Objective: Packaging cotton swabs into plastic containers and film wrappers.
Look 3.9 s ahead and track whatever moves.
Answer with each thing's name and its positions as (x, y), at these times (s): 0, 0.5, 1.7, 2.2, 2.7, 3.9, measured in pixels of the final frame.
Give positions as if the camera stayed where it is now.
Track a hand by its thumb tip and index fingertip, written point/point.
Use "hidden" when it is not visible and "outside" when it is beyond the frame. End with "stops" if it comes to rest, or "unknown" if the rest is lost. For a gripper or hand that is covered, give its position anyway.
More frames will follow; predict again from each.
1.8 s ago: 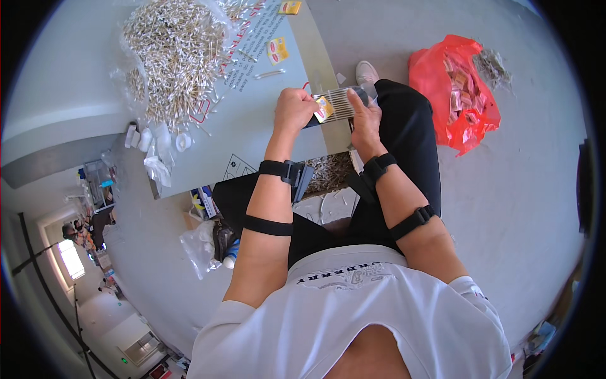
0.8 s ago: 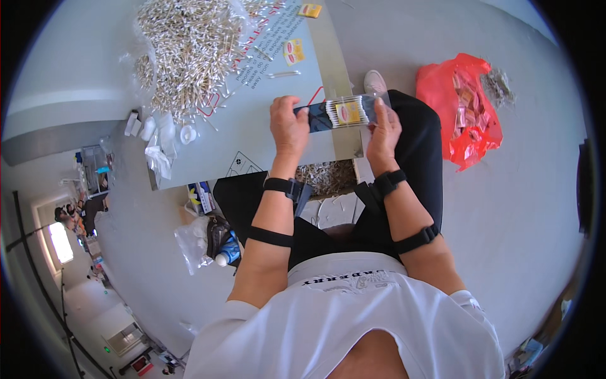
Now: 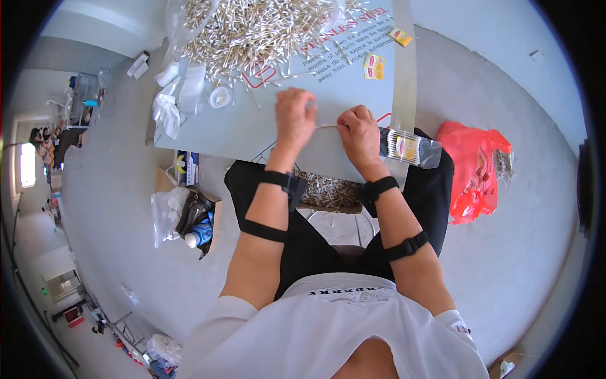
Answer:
left hand: (313, 106)/(311, 99) (299, 83)/(297, 81) (262, 116)/(259, 118) (315, 109)/(314, 105) (286, 76)/(279, 75) (307, 96)/(303, 94)

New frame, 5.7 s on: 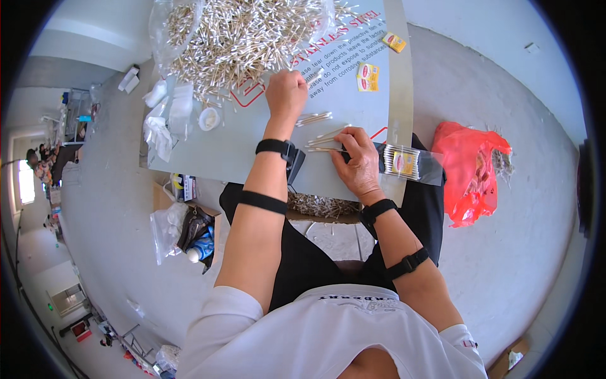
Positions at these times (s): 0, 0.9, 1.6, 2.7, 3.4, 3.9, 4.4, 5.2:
left hand: (306, 85)/(302, 86) (269, 65)/(272, 62) (318, 98)/(319, 96) (331, 97)/(330, 94) (323, 177)/(320, 178) (278, 88)/(274, 90) (310, 110)/(310, 108) (341, 134)/(334, 105)

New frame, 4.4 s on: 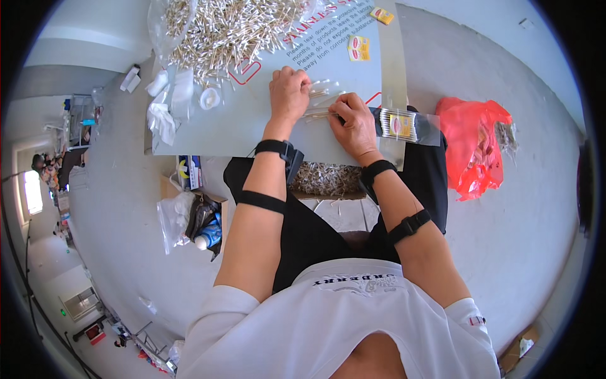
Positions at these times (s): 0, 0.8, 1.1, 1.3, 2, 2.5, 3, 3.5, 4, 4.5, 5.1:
bunch of cotton swabs: (321, 106) (328, 105) (326, 110) (329, 110) (334, 107) (338, 107) (354, 111) (350, 110) (356, 111) (353, 112) (352, 108)
left hand: (306, 85)/(306, 83) (338, 105)/(329, 78) (301, 88)/(292, 74) (311, 88)/(303, 74) (332, 104)/(327, 77) (317, 84)/(314, 71) (344, 90)/(345, 79) (347, 123)/(347, 89) (344, 98)/(336, 76) (357, 129)/(346, 95) (358, 126)/(346, 92)
right hand: (334, 117)/(335, 113) (361, 99)/(360, 89) (356, 94)/(356, 82) (350, 88)/(347, 78) (366, 87)/(360, 77) (360, 86)/(352, 77) (374, 87)/(369, 77) (375, 90)/(368, 80) (373, 92)/(365, 83) (363, 125)/(358, 99) (389, 129)/(401, 100)

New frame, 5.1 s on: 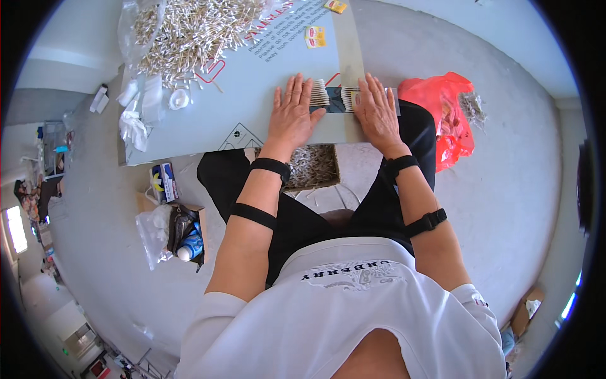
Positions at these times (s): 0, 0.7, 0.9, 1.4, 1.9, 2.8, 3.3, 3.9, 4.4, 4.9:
bunch of cotton swabs: (315, 93) (334, 97) (339, 99) (333, 99) (345, 101) (350, 100) (351, 102) hidden hidden hidden
right hand: (353, 107)/(361, 80) (349, 111)/(359, 84) (350, 111)/(359, 85) (378, 93)/(392, 82) (368, 88)/(369, 88) (374, 88)/(368, 93) (385, 90)/(386, 92) (319, 115)/(317, 112) stops

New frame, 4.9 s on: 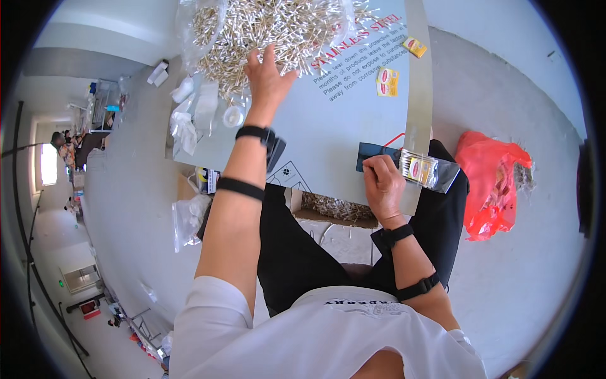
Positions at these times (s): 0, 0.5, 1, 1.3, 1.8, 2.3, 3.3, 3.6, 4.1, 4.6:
bunch of cotton swabs: hidden hidden hidden hidden hidden (344, 120) (338, 142) stops
left hand: (295, 73)/(278, 50) (264, 40)/(260, 31) (291, 52)/(274, 34) (276, 39)/(264, 36) (289, 94)/(281, 92) (323, 133)/(322, 129) (317, 115)/(310, 105) (294, 70)/(284, 58) (278, 82)/(274, 72) (317, 103)/(319, 102)
right hand: (370, 167)/(371, 166) (368, 167)/(369, 166) (369, 168)/(370, 167) (369, 167)/(370, 166) (365, 93)/(376, 91) (363, 119)/(361, 120) (352, 144)/(355, 137) (353, 142)/(357, 133) (354, 145)/(354, 140) (354, 145)/(355, 140)

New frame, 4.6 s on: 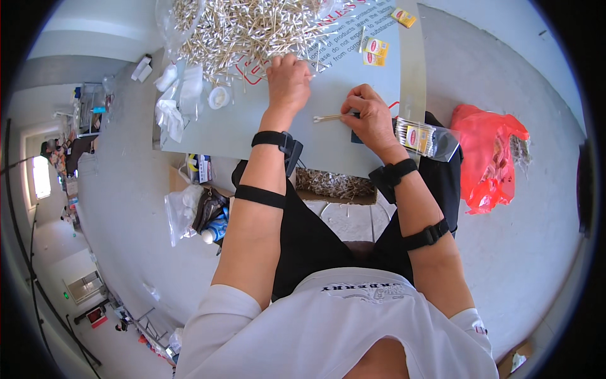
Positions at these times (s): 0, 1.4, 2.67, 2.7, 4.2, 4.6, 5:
left hand: (308, 78)/(309, 76) (306, 114)/(303, 115) (283, 78)/(280, 69) (284, 77)/(281, 68) (297, 68)/(304, 57) (290, 70)/(293, 57) (289, 65)/(295, 50)
right hand: (349, 117)/(349, 112) (347, 115)/(349, 111) (320, 69)/(339, 62) (319, 66)/(336, 58) (322, 55)/(327, 53) (341, 69)/(344, 61) (337, 93)/(339, 90)

